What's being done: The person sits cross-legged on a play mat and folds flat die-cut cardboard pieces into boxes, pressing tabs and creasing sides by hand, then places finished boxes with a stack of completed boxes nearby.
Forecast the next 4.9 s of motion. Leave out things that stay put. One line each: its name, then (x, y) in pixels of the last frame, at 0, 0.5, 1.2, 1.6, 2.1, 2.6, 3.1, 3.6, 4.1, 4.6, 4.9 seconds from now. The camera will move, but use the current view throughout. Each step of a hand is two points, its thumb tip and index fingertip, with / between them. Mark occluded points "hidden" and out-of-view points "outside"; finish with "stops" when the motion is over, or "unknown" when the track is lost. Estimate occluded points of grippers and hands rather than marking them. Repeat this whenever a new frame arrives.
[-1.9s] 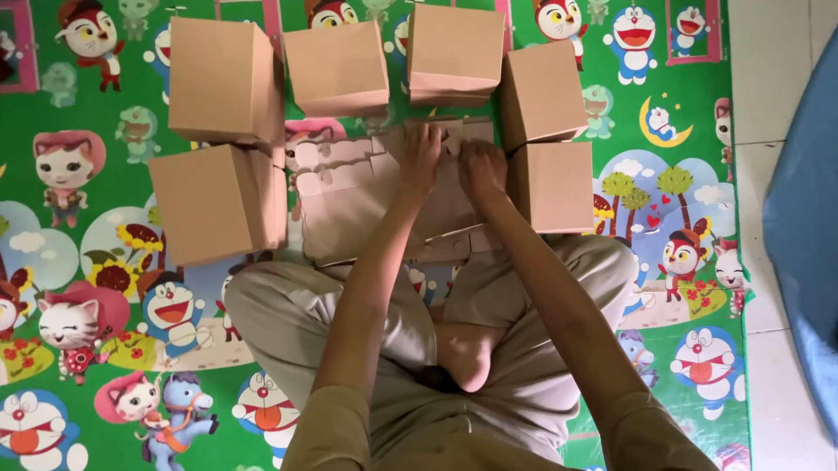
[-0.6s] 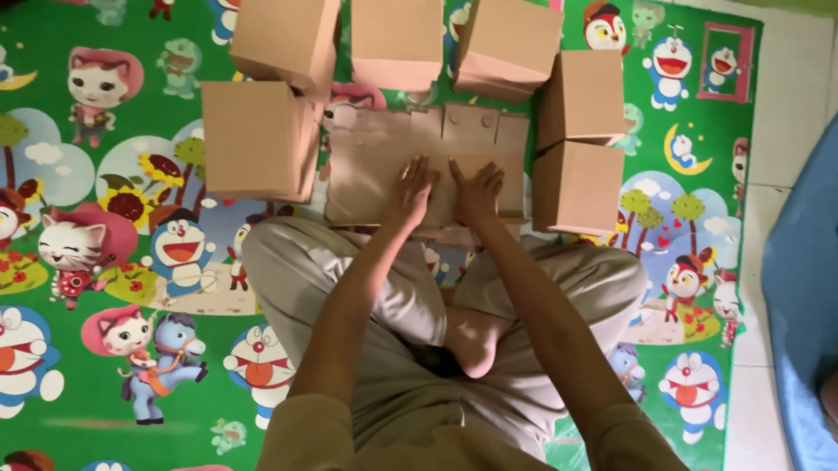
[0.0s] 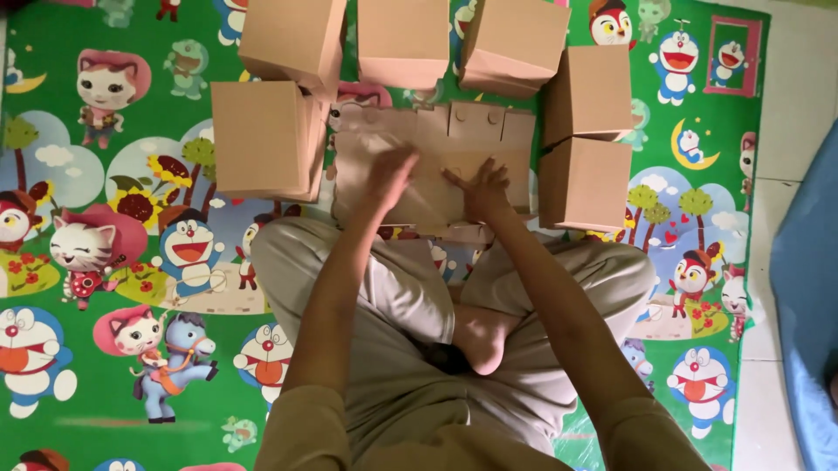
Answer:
die-cut cardboard box blank: (432, 173) (428, 171) (428, 177) (418, 188) (439, 178) (425, 217) (412, 217) (493, 190) (437, 204) (434, 191) (436, 193)
left hand: (412, 186)/(420, 158) (376, 192)/(375, 154) (399, 171)/(393, 125) (517, 234)/(512, 220) (462, 232)/(456, 225) (453, 256)/(456, 249) (442, 244)/(442, 235) (559, 260)/(581, 245) (396, 249)/(398, 253) (449, 279)/(438, 267) (442, 281)/(428, 277)
right hand: (471, 199)/(446, 165) (470, 218)/(442, 166) (493, 213)/(508, 213) (476, 236)/(481, 236) (476, 246)/(487, 247) (473, 260)/(475, 258) (470, 259)/(469, 259) (569, 241)/(588, 250) (485, 260)/(491, 250) (454, 288)/(455, 279) (446, 285)/(462, 264)

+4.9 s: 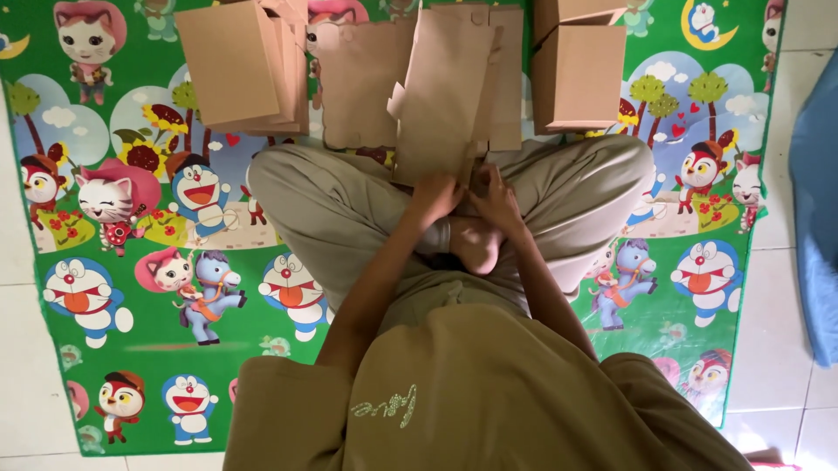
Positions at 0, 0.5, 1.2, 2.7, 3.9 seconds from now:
die-cut cardboard box blank: (446, 98) (446, 100) (421, 95) (433, 98) (420, 89)
left hand: (461, 191)/(448, 190) (470, 190)/(463, 186) (468, 174)/(465, 166) (475, 183)/(465, 167) (469, 167)/(457, 163)
right hand: (465, 192)/(480, 170) (482, 163)/(484, 156) (482, 161)/(481, 159) (481, 172)/(477, 171) (467, 160)/(472, 158)

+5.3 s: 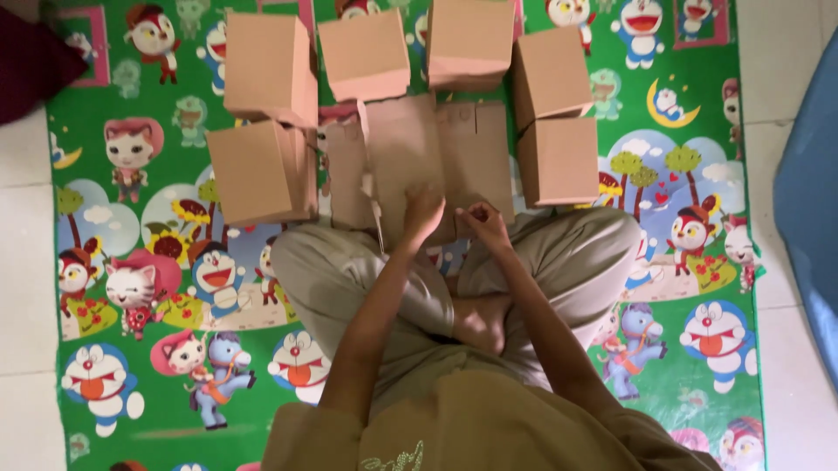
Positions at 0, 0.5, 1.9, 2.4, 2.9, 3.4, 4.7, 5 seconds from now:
die-cut cardboard box blank: (409, 167) (419, 170) (446, 191) (477, 194) (424, 169) (431, 189) (428, 178) (427, 178)
left hand: (443, 194)/(434, 186) (443, 168)/(447, 165) (471, 231)/(473, 221) (424, 219)/(448, 201) (434, 211)/(424, 204) (443, 219)/(442, 223) stops
right hand: (457, 212)/(467, 213) (464, 214)/(469, 209) (469, 227)/(474, 221) (511, 176)/(511, 169) (480, 185)/(497, 182) (465, 209)/(465, 227) (450, 222)/(458, 217) (454, 215)/(464, 213)

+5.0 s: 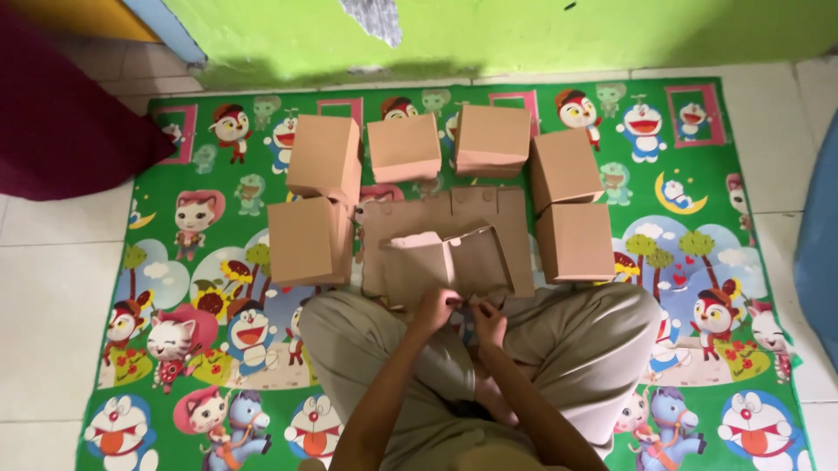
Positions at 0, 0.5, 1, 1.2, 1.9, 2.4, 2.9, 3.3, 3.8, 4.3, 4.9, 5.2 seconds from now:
die-cut cardboard box blank: (446, 266) (447, 268) (449, 271) (451, 270) (454, 263) (451, 257) (448, 268) (441, 272) (437, 277) (448, 270) (471, 268) (468, 267)
left hand: (455, 303)/(462, 303) (456, 303)/(460, 297) (448, 302)/(460, 288) (449, 305)/(463, 289) (465, 300)/(468, 296) (466, 290)/(460, 280) (468, 312)/(468, 292) (473, 315)/(462, 297) (467, 303)/(457, 308) (481, 293)/(475, 290) (451, 325)/(446, 304) (469, 342)/(471, 325)
right hand: (470, 301)/(480, 301) (464, 305)/(473, 306) (456, 315)/(468, 314) (457, 313)/(467, 309) (464, 306)/(474, 302) (465, 297)/(472, 294) (467, 302)/(474, 301) (461, 303)/(484, 300) (459, 307)/(478, 306) (470, 300)/(482, 304) (494, 306)/(495, 311) (490, 311)/(486, 314)

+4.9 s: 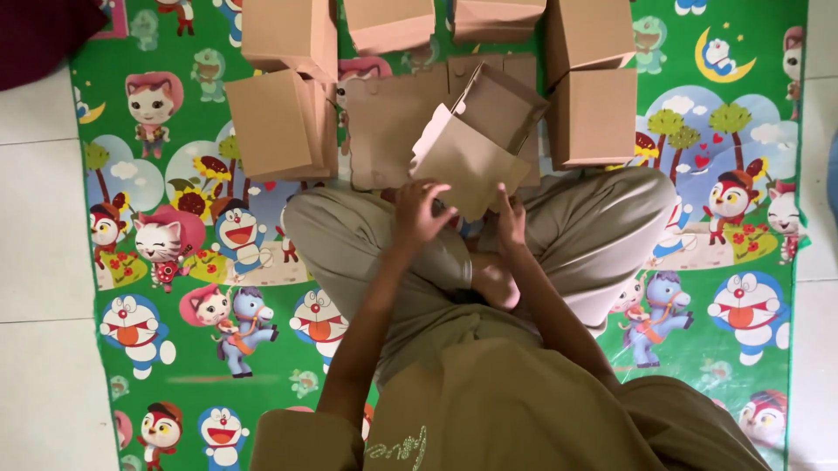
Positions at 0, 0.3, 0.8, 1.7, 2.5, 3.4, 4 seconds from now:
die-cut cardboard box blank: (478, 141) (475, 140) (474, 135) (466, 132) (478, 137) (467, 182) (466, 183)
left hand: (455, 209)/(450, 186) (474, 225)/(477, 208) (473, 202)/(470, 203) (475, 205)/(468, 196) (454, 220)/(459, 199) (486, 179)/(482, 174) (496, 183)/(494, 172)
right hand: (503, 184)/(503, 187) (499, 190)/(494, 192) (479, 197)/(483, 200) (471, 200)/(475, 200) (486, 201)/(492, 195) (501, 188)/(510, 176) (502, 183)/(505, 179)

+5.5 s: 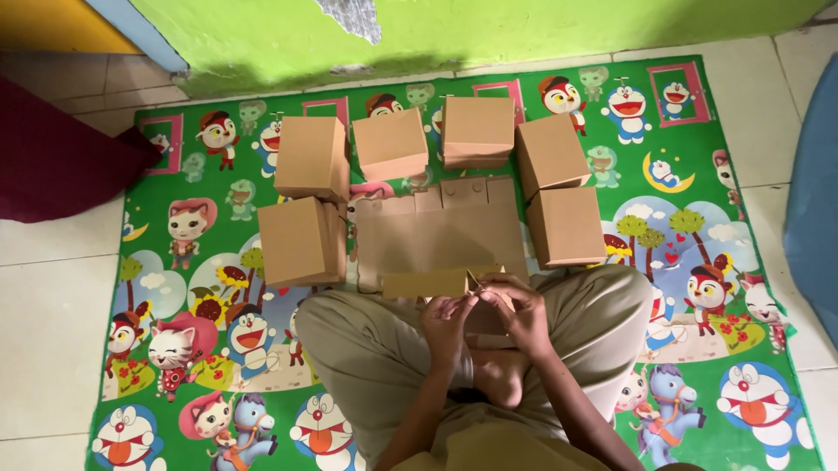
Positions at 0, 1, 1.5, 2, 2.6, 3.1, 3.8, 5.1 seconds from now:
die-cut cardboard box blank: (449, 296) (449, 291) (440, 288) (445, 285) (436, 294) (438, 289) (439, 290) (443, 257)
left hand: (475, 301)/(460, 300) (476, 311)/(474, 304) (471, 308)/(463, 301) (468, 308)/(465, 304) (476, 314)/(469, 305) (478, 312)/(471, 303) (476, 308)/(472, 302) (490, 271)/(479, 260)
right hand: (481, 295)/(481, 289) (488, 308)/(483, 298) (476, 299)/(475, 296) (477, 304)/(473, 295) (477, 301)/(481, 291) (480, 300)/(480, 286) (481, 299)/(482, 285) (486, 266)/(490, 258)

